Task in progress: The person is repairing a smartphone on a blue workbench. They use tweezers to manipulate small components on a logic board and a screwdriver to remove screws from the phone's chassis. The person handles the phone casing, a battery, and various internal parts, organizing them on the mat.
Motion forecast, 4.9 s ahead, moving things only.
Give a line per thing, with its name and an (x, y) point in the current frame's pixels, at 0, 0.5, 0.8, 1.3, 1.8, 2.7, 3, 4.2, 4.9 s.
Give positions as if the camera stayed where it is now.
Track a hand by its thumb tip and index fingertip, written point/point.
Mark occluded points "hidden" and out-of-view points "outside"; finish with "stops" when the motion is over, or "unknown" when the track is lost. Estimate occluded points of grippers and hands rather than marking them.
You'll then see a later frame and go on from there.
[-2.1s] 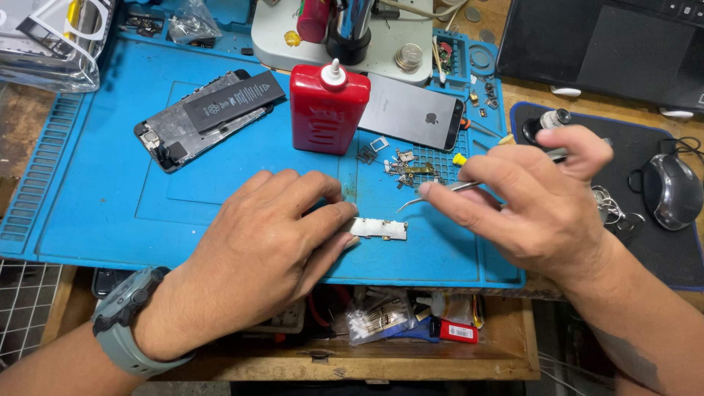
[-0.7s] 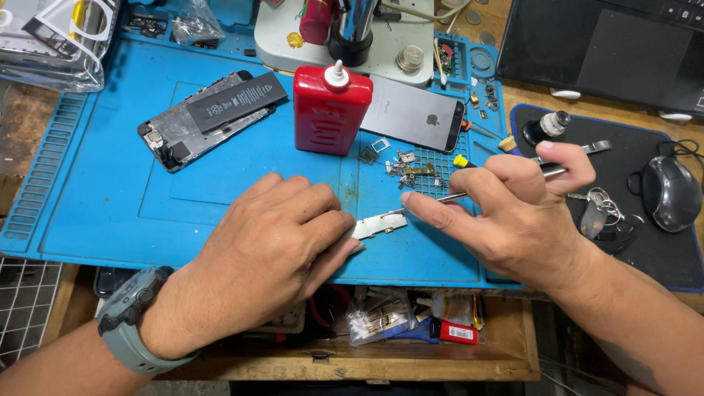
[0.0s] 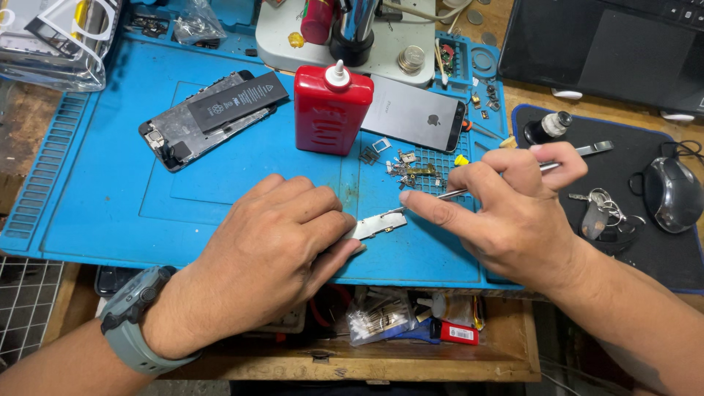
phone logic board: (370, 227) (371, 226) (371, 226) (370, 225) (376, 226) (382, 230) (381, 230) (391, 237) (391, 224)
curved metal tweezers: (459, 192) (458, 198) (458, 191) (455, 186) (466, 183) (448, 270) (447, 271) (450, 284) (460, 272)
left hand: (356, 249)/(345, 235) (357, 249)/(346, 235) (357, 249)/(345, 235) (357, 246)/(346, 232) (355, 243)/(351, 228) (362, 246)/(355, 226) (359, 243)/(347, 227) (373, 252)/(337, 256) (365, 243)/(361, 209)
right hand: (437, 212)/(406, 204) (435, 208)/(405, 200) (438, 211)/(406, 202) (437, 206)/(404, 197) (452, 188)/(453, 164) (414, 238)/(424, 222) (414, 237)/(424, 221) (406, 243)/(443, 242) (416, 247)/(447, 230)

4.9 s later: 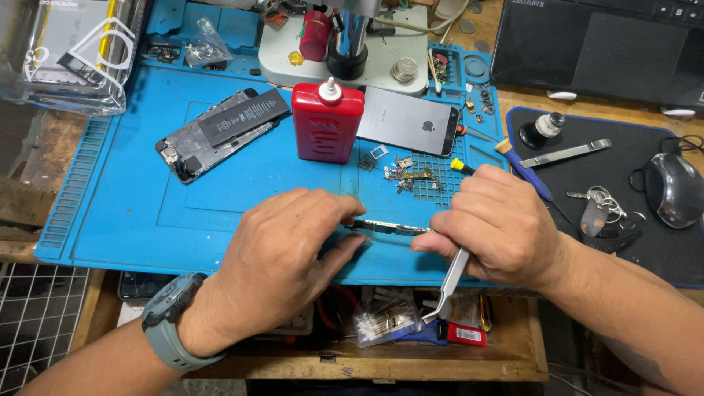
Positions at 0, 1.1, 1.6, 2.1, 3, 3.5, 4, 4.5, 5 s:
curved metal tweezers: (455, 271) (466, 253) (465, 253) (463, 256) (467, 260) (466, 261) (462, 262) (460, 264) (465, 254)
left hand: (362, 246)/(355, 213) (360, 243)/(334, 218) (359, 242)/(334, 217) (361, 244)/(332, 218) (360, 249)/(334, 216) (356, 247)/(333, 221) (359, 246)/(345, 216) (353, 244)/(355, 234) (352, 243)/(353, 231)
right hand: (412, 248)/(442, 230) (413, 242)/(440, 218) (414, 241)/(441, 216) (412, 243)/(440, 218) (413, 245)/(436, 217) (412, 246)/(435, 217) (410, 252)/(434, 222) (412, 259)/(434, 219) (413, 244)/(434, 212)

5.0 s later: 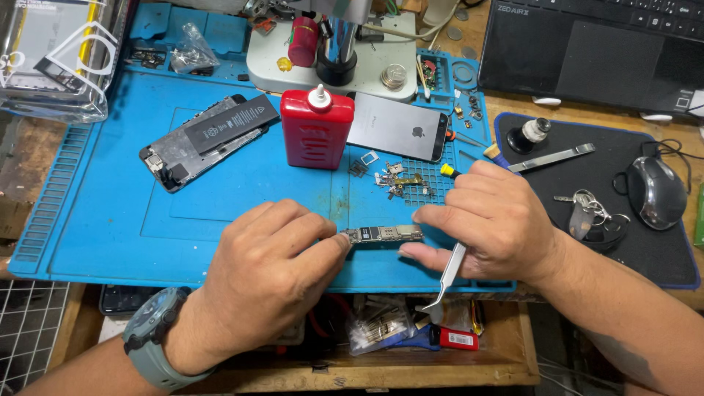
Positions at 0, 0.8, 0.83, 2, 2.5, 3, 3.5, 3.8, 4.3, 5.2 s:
phone logic board: (381, 234) (372, 235) (371, 235) (367, 231) (366, 231) (366, 230) (368, 233) (370, 232) (373, 242) (370, 246)
curved metal tweezers: (454, 263) (458, 255) (458, 254) (443, 273) (443, 277) (444, 279) (445, 267) (444, 267) (450, 277) (436, 272)
left hand: (341, 255)/(342, 243) (345, 250)/(332, 242) (345, 249)/(332, 242) (335, 240)/(326, 229) (334, 241)/(326, 232) (332, 246)/(325, 234) (337, 257)/(334, 217) (335, 254)/(333, 223) (342, 257)/(331, 242) (343, 264)/(342, 227)
right hand: (402, 253)/(423, 221) (422, 227)/(432, 217) (421, 225)/(433, 215) (420, 247)/(409, 232) (421, 256)/(407, 235) (421, 263)/(406, 239) (414, 251)/(416, 223) (407, 248)/(413, 223) (408, 245)/(422, 234) (402, 259)/(406, 233)

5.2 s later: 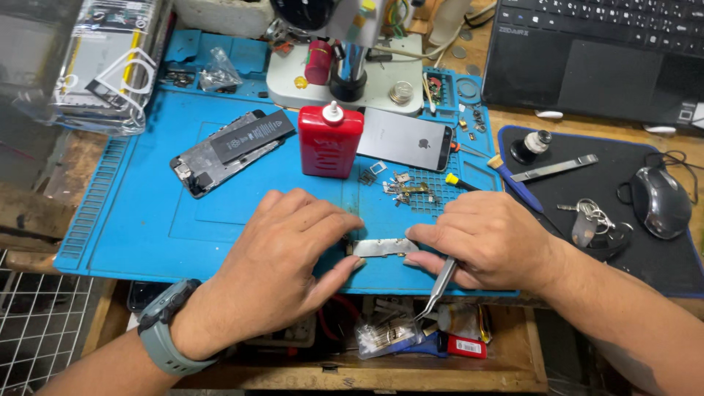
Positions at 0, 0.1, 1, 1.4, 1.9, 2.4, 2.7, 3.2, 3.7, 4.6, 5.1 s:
phone logic board: (382, 247) (381, 248) (385, 252) (385, 252) (387, 254) (390, 254) (384, 251) (390, 254) (395, 254) (390, 257) (399, 269)
curved metal tweezers: (445, 274) (446, 277) (455, 287) (456, 287) (456, 289) (454, 282) (450, 272) (345, 166) (556, 14) (500, 10) (460, 156)
red bottle with white nozzle: (330, 142) (330, 142) (330, 142) (330, 142) (330, 142) (330, 142) (330, 142) (327, 141) (488, 34) (409, 52) (409, 52)
left hand: (356, 263)/(355, 228) (353, 262)/(355, 223) (353, 262)/(363, 229) (356, 262)/(367, 224) (353, 271)/(355, 250) (359, 278)/(355, 258) (362, 283)/(360, 256) (367, 280)/(367, 256) (371, 271)/(370, 250) (368, 275)/(373, 240) (367, 282)/(379, 268)
right hand: (412, 261)/(416, 236) (412, 262)/(417, 238) (416, 258)/(426, 246) (416, 258)/(426, 246) (418, 268)/(426, 252) (417, 271)/(425, 246) (414, 266)/(431, 236) (312, 167)/(313, 88) (519, 36)/(542, 27) (467, 56)/(502, 20) (449, 162)/(445, 112)

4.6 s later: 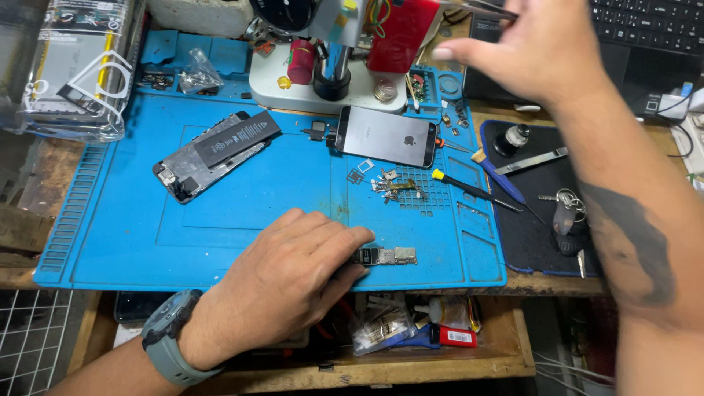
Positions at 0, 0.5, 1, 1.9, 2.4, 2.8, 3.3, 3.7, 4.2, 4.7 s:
phone logic board: (382, 256) (391, 268) (392, 197) (386, 192) stops
curved metal tweezers: (484, 8) (447, 153) (448, 125) (457, 314) (457, 266) (460, 273) (478, 289) (476, 290) (473, 278) (470, 291)
grey iPhone back casing: (385, 136) (385, 136) (388, 144) (394, 255) (386, 254) (378, 255) (375, 255) stops
left hand: (361, 275)/(365, 241) (360, 282)/(372, 269) (366, 222)/(370, 214) (359, 297)/(345, 224) (349, 289)/(342, 230) (340, 295)/(327, 230) (342, 301)/(303, 240) (343, 302)/(314, 239) (343, 296)/(314, 235) (338, 299)/(318, 245)
right hand: (452, 54)/(485, 18) (436, 159)/(432, 110) (430, 141)/(439, 124) (452, 288)/(441, 269) (437, 281)/(443, 223) (431, 284)/(443, 224) (435, 292)/(464, 230) (433, 289)/(461, 233) (432, 285)/(456, 232) (430, 286)/(457, 242)

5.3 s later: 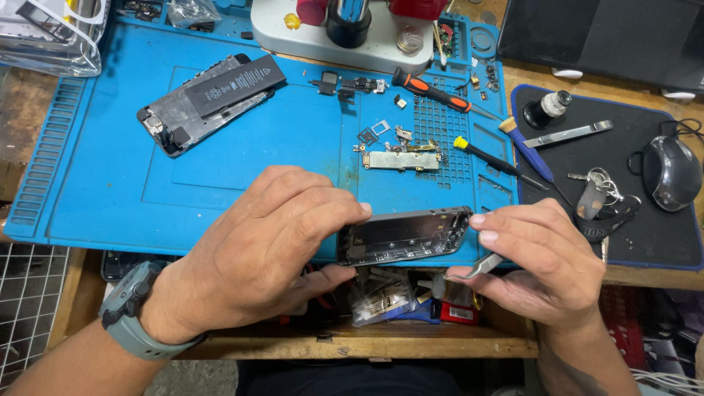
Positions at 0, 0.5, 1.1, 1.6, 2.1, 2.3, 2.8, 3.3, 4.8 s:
curved metal tweezers: (487, 264) (490, 266) (473, 262) (459, 270) (460, 270) (457, 269) (458, 271) (457, 269) (426, 197)
grey iPhone back casing: (404, 236) (405, 238) (427, 249) (435, 238) (434, 238) (433, 233) (433, 233) (421, 237) (344, 245)
left hand: (346, 276)/(362, 210) (348, 272)/(361, 218) (391, 327)/(380, 321) (410, 318)/(399, 330) (408, 333)/(401, 338) (409, 332)/(403, 332) (404, 349)/(412, 345) (412, 357)/(425, 343) (366, 288)/(327, 198)
right hand: (445, 274)/(485, 232) (444, 270)/(485, 232) (449, 275)/(472, 230) (454, 281)/(452, 234) (455, 280)/(453, 232) (453, 279)/(451, 233) (451, 278)/(449, 234) (453, 275)/(447, 235) (434, 198)/(435, 182)

